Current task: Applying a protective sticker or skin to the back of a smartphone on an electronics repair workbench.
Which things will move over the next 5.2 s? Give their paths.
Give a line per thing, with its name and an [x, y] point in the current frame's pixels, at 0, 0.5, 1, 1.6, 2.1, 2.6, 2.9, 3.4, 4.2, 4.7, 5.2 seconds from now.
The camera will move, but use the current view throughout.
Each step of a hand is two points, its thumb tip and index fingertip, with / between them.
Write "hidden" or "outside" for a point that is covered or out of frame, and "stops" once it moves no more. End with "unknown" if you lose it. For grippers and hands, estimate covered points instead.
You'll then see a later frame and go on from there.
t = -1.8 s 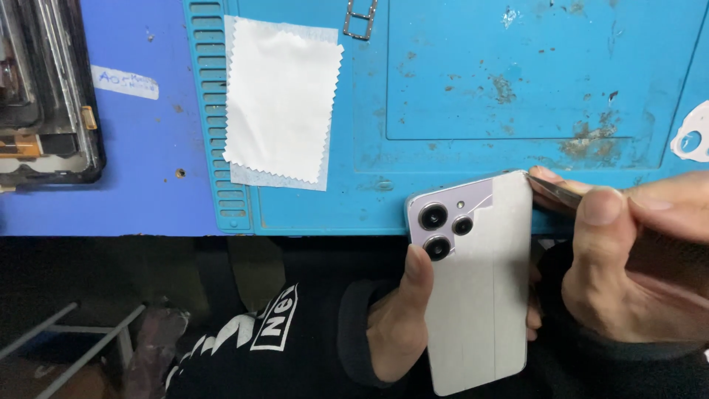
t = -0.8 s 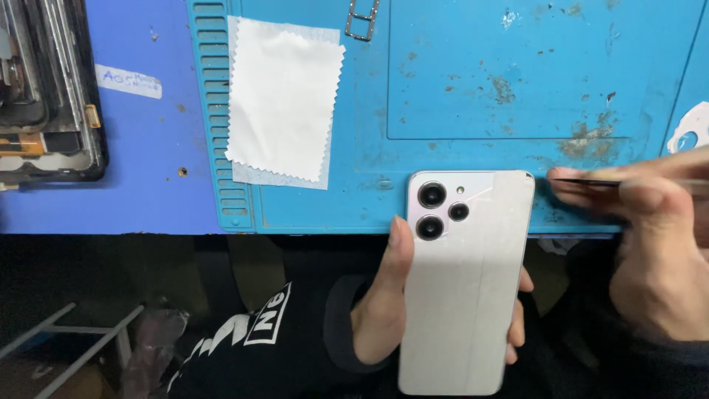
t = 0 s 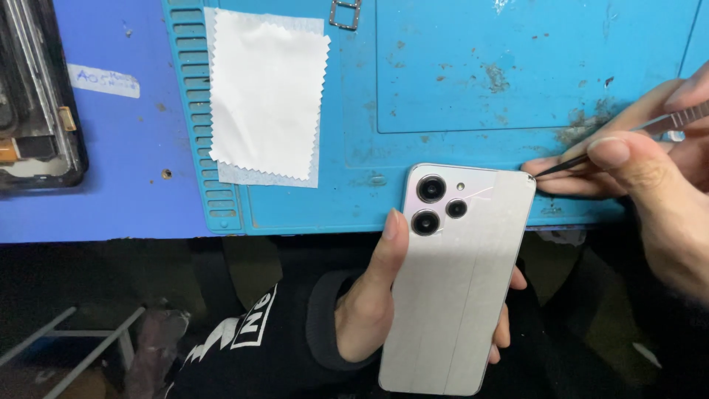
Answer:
smartphone with white back skin: [454, 279] [454, 280] [455, 280] [454, 283] [454, 282] [454, 283] [457, 286] [457, 289] [451, 256] [445, 232] [458, 258]
metal scalpel: [640, 133] [642, 133] [648, 136] [653, 143] [651, 145] [631, 178] [621, 195] [593, 197] hidden hidden hidden
left hand: [379, 208]/[490, 294] [382, 209]/[493, 292] [380, 210]/[491, 293] [383, 213]/[493, 293] [380, 211]/[491, 293] [376, 204]/[496, 278] [380, 201]/[500, 282] [382, 204]/[503, 281] [384, 190]/[508, 260] [372, 163]/[513, 169] [457, 266]/[535, 252]
right hand: [615, 123]/[583, 153] [629, 122]/[636, 108] [675, 132]/[654, 155] [621, 140]/[598, 149] [615, 148]/[615, 133] [629, 184]/[622, 169] [555, 212]/[567, 166] [569, 188]/[579, 183] unknown

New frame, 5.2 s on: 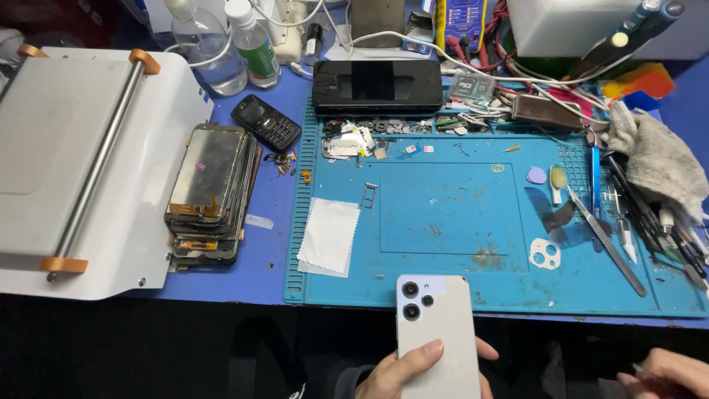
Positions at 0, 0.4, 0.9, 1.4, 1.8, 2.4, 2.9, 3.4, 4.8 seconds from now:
smartphone with white back skin: [438, 348] [435, 332] [402, 281] [377, 254] [379, 259] [396, 301] [416, 319] [435, 304] [423, 300]
metal scalpel: hidden hidden [546, 274] [582, 296] [569, 273] [575, 297] [550, 326] [548, 294] [567, 270]
left hand: [432, 341]/[485, 352] [434, 321]/[486, 316] [414, 271]/[431, 228] [405, 255]/[395, 208] [412, 264]/[398, 216] [436, 321]/[382, 264] [436, 335]/[399, 279] [430, 392]/[456, 373] [484, 345]/[482, 277]
right hand: [651, 365]/[664, 358] [613, 332]/[606, 313] [520, 286]/[514, 272] [615, 266]/[578, 276] [575, 272]/[567, 275] [606, 290]/[580, 285] [535, 359]/[513, 339] [545, 325]/[523, 315] [565, 265]/[573, 261]

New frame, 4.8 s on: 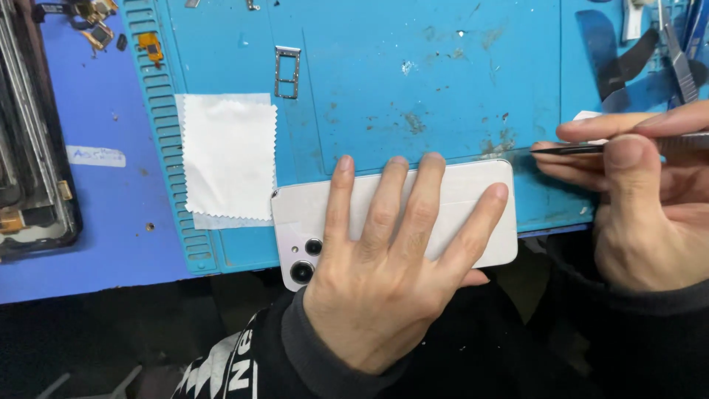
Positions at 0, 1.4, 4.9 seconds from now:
smartphone with white back skin: [394, 222] [400, 196] [405, 205]
metal scalpel: [631, 145] [591, 195] hidden
left hand: [487, 281]/[499, 182] [465, 201]/[498, 154] [469, 211]/[501, 168]
right hand: [634, 139]/[644, 126] [651, 140]/[661, 129] unknown

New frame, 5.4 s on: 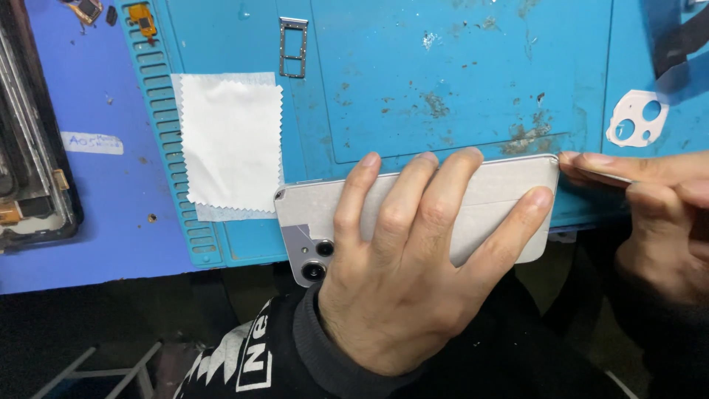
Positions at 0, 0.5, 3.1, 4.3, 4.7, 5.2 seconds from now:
smartphone with white back skin: [417, 219] [426, 222] [435, 222] [435, 225] stops
metal scalpel: hidden [636, 174] hidden hidden [635, 209] [703, 150]
left hand: [494, 234]/[541, 184] [505, 234]/[554, 190] [516, 239]/[561, 191] [522, 243]/[574, 204] [524, 242]/[571, 203] [523, 240]/[583, 205]

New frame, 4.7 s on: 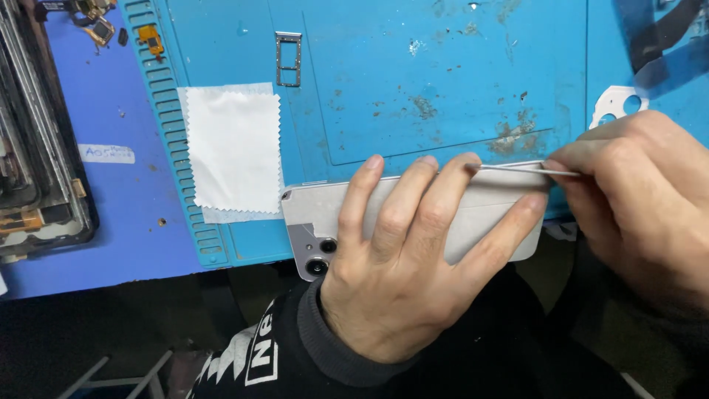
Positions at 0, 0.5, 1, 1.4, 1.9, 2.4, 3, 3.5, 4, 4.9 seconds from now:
smartphone with white back skin: [417, 219] [420, 219] [426, 222] [435, 235] [449, 253] [462, 276] [497, 293] [514, 268] [520, 253] [518, 263]
metal scalpel: [543, 171] [679, 139] [667, 223] [661, 266] outside hidden hidden hidden hidden hidden
left hand: [499, 229]/[537, 189] [500, 228]/[548, 190] [537, 282]/[551, 169] [556, 295]/[573, 186] [550, 278]/[621, 202] [540, 277]/[642, 231] [574, 304]/[677, 273] [562, 321]/[648, 306] [556, 278]/[629, 260] [556, 286]/[623, 269]
right hand: [551, 163]/[558, 152] [674, 145]/[664, 140] unknown

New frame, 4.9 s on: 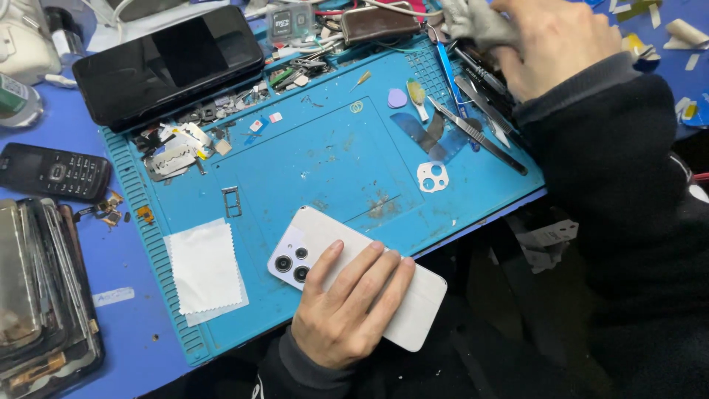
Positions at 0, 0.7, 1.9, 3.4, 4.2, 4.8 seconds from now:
gray cleaning rag: [479, 20] [522, 11] [527, 33] stops
translucent blue plastic film: [452, 142] [452, 142] [448, 139] [432, 172] [401, 278] [412, 283]
left hand: [388, 286]/[405, 259] [392, 288]/[409, 259] [387, 292]/[400, 266] [431, 313]/[405, 238] [401, 298]/[394, 293] [385, 303]/[381, 299]
right hand: [497, 53]/[520, 5] [550, 23]/[557, 18] [449, 153]/[441, 135] [464, 144]/[461, 132] [428, 284]/[419, 270] [439, 277]/[427, 251]

